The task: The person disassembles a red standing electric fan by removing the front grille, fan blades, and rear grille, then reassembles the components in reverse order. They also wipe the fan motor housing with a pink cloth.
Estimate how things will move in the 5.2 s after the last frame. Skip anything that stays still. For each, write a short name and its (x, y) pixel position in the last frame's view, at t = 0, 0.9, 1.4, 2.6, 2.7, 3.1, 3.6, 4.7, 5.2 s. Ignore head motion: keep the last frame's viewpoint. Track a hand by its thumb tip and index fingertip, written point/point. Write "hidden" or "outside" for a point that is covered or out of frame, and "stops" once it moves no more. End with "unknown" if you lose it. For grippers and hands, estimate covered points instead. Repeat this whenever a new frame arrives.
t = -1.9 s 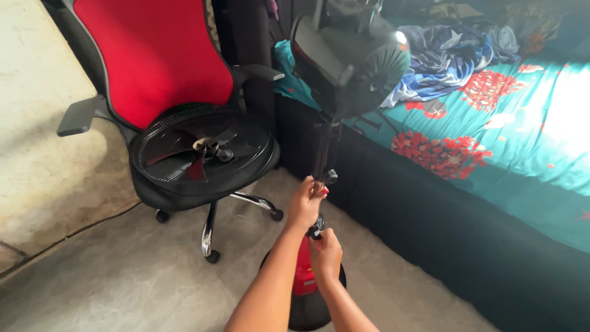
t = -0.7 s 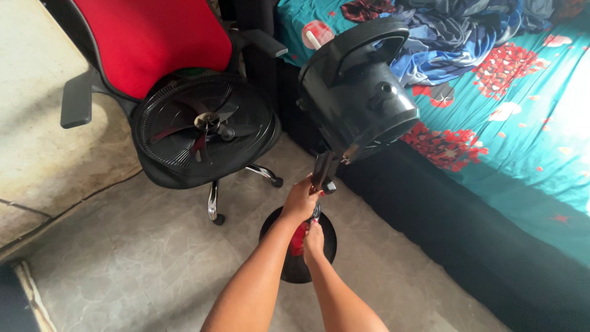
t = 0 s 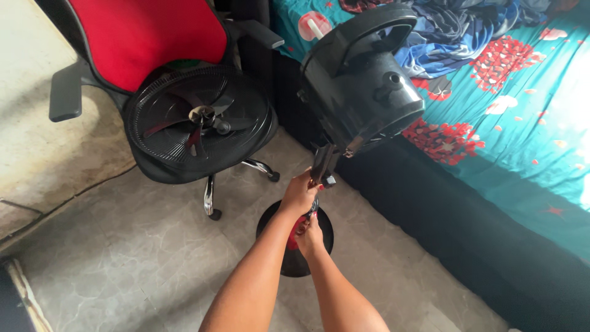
red and black fan stand with motor: (324, 164) (323, 168) (320, 175) (297, 165) (297, 165) (297, 165) (292, 138) (332, 126) (348, 119)
left hand: (320, 185)/(320, 175) (319, 187)/(321, 180) (312, 194)/(314, 182) outside (138, 307)/(150, 301) (254, 185)/(255, 179) (280, 138)/(297, 124) (320, 131)/(317, 131) (335, 102)/(345, 99)
right hand: (313, 213)/(308, 222) (311, 217)/(309, 222) (305, 223)/(298, 229) (346, 293)/(337, 298) (340, 273)/(333, 274) (304, 172)/(334, 154) (283, 109)/(328, 102) (361, 82)/(406, 59) (388, 88)/(408, 75)

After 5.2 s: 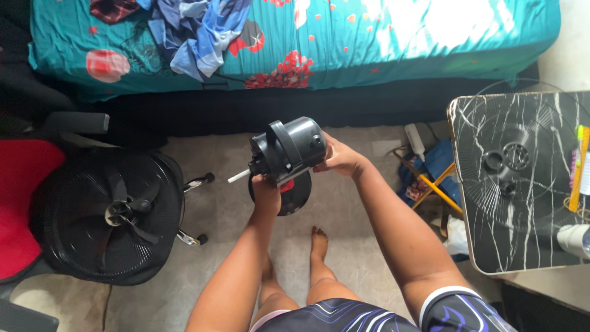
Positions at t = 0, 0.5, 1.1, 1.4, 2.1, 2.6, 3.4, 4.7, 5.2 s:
rear wire grille with open hub: (515, 156) (515, 156) (515, 156) (515, 156) (515, 156) (521, 152) (476, 175) outside (239, 307)
black plastic ring nut: (493, 161) (493, 161) (493, 161) (493, 161) (493, 161) (493, 161) (455, 194) outside (252, 317)
black star-shaped nut: (508, 188) (508, 188) (508, 188) (508, 188) (508, 188) (508, 188) (486, 210) (286, 327) (264, 297)
left hand: (275, 173)/(277, 166) (263, 200)/(255, 187) (331, 236)/(332, 228) (419, 244)/(418, 235) (444, 214)/(444, 213) (457, 194)/(442, 186) (452, 253)/(432, 242) outside (291, 315)/(286, 321)
right hand: (316, 171)/(301, 130) (353, 206)/(348, 197) (420, 248)/(413, 243) (492, 279)/(484, 273) (530, 253)/(521, 249) (528, 221)/(532, 216) (528, 228)/(523, 214) (308, 300)/(300, 287) (283, 275)/(278, 264)

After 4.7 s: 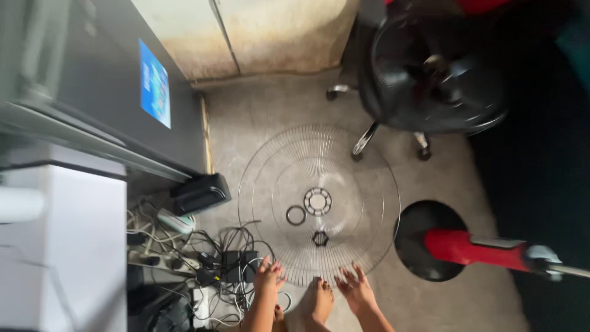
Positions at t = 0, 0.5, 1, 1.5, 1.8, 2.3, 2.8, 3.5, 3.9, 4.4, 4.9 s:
rear wire grille with open hub: (318, 201) (308, 176) (298, 171) (288, 169) stops
front wire grille with solid hub: (438, 74) (438, 74) (438, 74) (438, 74) (438, 74) (438, 74) (438, 74) (428, 77) (412, 97) (398, 149) (391, 230)
black five-blade fan propeller: (438, 67) (438, 67) (438, 67) (438, 67) (438, 67) (438, 67) (438, 67) (437, 78) (442, 92) (437, 155) (425, 245)
thin black grille rim hoop: (438, 74) (438, 74) (438, 74) (438, 74) (438, 74) (438, 74) (438, 74) (427, 68) (409, 97) (384, 150) (370, 225)
black plastic ring nut: (296, 215) (294, 185) (285, 181) (269, 176) stops
black star-shaped nut: (320, 239) (313, 202) (303, 195) (286, 188) stops
small black blade cap: hidden hidden hidden hidden hidden hidden (425, 111) (426, 115) (431, 132) (423, 192) (411, 273)
left hand: (280, 264)/(270, 251) (284, 231)/(276, 223) (279, 225)/(270, 223) (298, 237)/(298, 237) (289, 249)/(290, 249) (322, 200)/(319, 202) (360, 140)/(352, 141) (367, 135)/(358, 127) (350, 157)/(337, 144) (324, 195)/(316, 179) (309, 259)/(303, 237)
right hand: (346, 269)/(352, 257) (333, 227)/(339, 221) (323, 222)/(327, 216) (323, 240)/(321, 236) (333, 264)/(331, 261) (406, 212)/(401, 209) (423, 125)/(439, 114) (426, 122)/(433, 122) (431, 143)/(440, 137) (422, 202)/(434, 202) (408, 285)/(419, 283)

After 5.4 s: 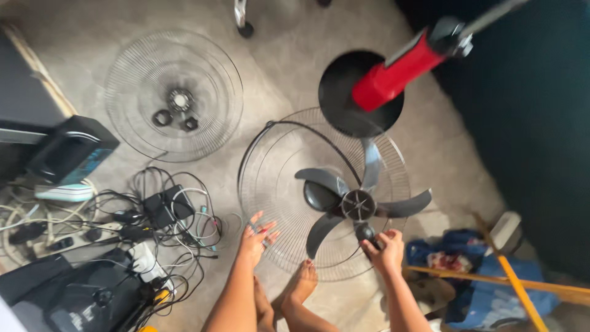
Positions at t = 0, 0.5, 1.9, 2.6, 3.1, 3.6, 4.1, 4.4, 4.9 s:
front wire grille with solid hub: (322, 195) (299, 182) (297, 181) (302, 179) (376, 201) (382, 195) stops
black five-blade fan propeller: (358, 205) (335, 190) (330, 195) (334, 199) (401, 229) (393, 202) (298, 163) (287, 166) (284, 177)
thin black grille rim hoop: (309, 196) (293, 186) (290, 178) (285, 177) stops
small black blade cap: (364, 231) (341, 214) (333, 215) (332, 220) (395, 249) (382, 224) (298, 186) (289, 187) (271, 199)
left hand: (266, 234)/(260, 214) (253, 213)/(249, 199) (244, 210)/(241, 202) (247, 187)/(246, 178) (329, 195)/(330, 184) (331, 182)/(329, 178) (253, 170)/(263, 176) (257, 187)/(251, 180) (258, 167)/(259, 168)
right hand: (362, 244)/(376, 239) (337, 216)/(347, 212) (329, 217)/(339, 219) (333, 226)/(342, 229) (397, 250)/(404, 255) (386, 221)/(393, 222) (301, 187)/(308, 188) (293, 186)/(301, 185) (304, 175)/(306, 173)

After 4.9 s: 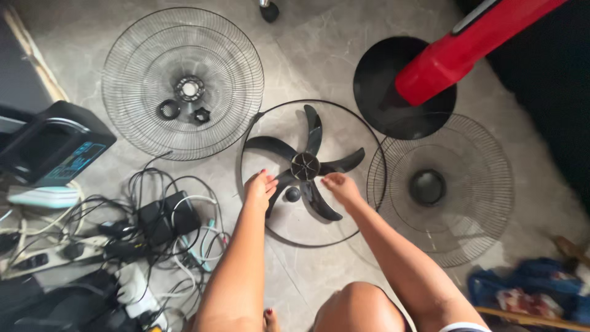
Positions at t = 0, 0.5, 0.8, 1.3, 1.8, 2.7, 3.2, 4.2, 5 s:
left hand: (265, 172)/(267, 172) (231, 282)/(241, 274) outside outside outside outside outside outside unknown
right hand: (324, 181)/(326, 178) (354, 246)/(342, 245) outside outside outside outside outside unknown

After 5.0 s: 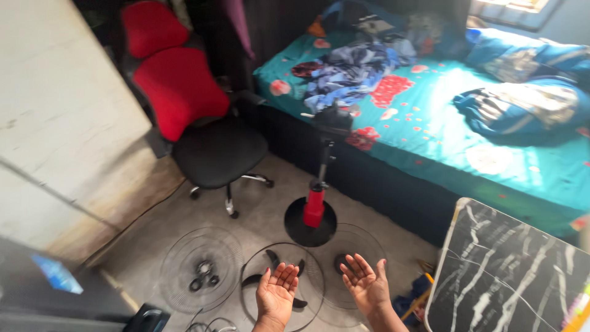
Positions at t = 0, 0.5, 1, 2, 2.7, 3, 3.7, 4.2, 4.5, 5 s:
black five-blade fan propeller: (275, 279) (275, 279) (275, 279) (275, 279) (302, 240) (302, 245) (279, 265) (283, 253) (290, 241) (300, 239)
small black blade cap: (280, 301) (280, 301) (280, 301) (280, 301) (280, 301) (287, 273) (298, 233) (313, 224) (323, 218) (338, 251)
left hand: (267, 270)/(282, 265) (293, 260)/(307, 257) (275, 251)/(288, 246) (279, 226)/(286, 224) (290, 246)/(282, 244) (290, 245)/(287, 247) (275, 255)/(270, 255) (275, 244)/(272, 243) (280, 233)/(278, 231) (291, 233)/(291, 229)
right hand: (385, 260)/(355, 256) (415, 259)/(384, 255) (384, 222)/(359, 226) (316, 217)/(315, 223) (313, 244)/(313, 241) (316, 244)/(315, 242) (300, 241)/(298, 236) (322, 231)/(320, 232) (336, 219)/(331, 223) (345, 249)/(344, 252)

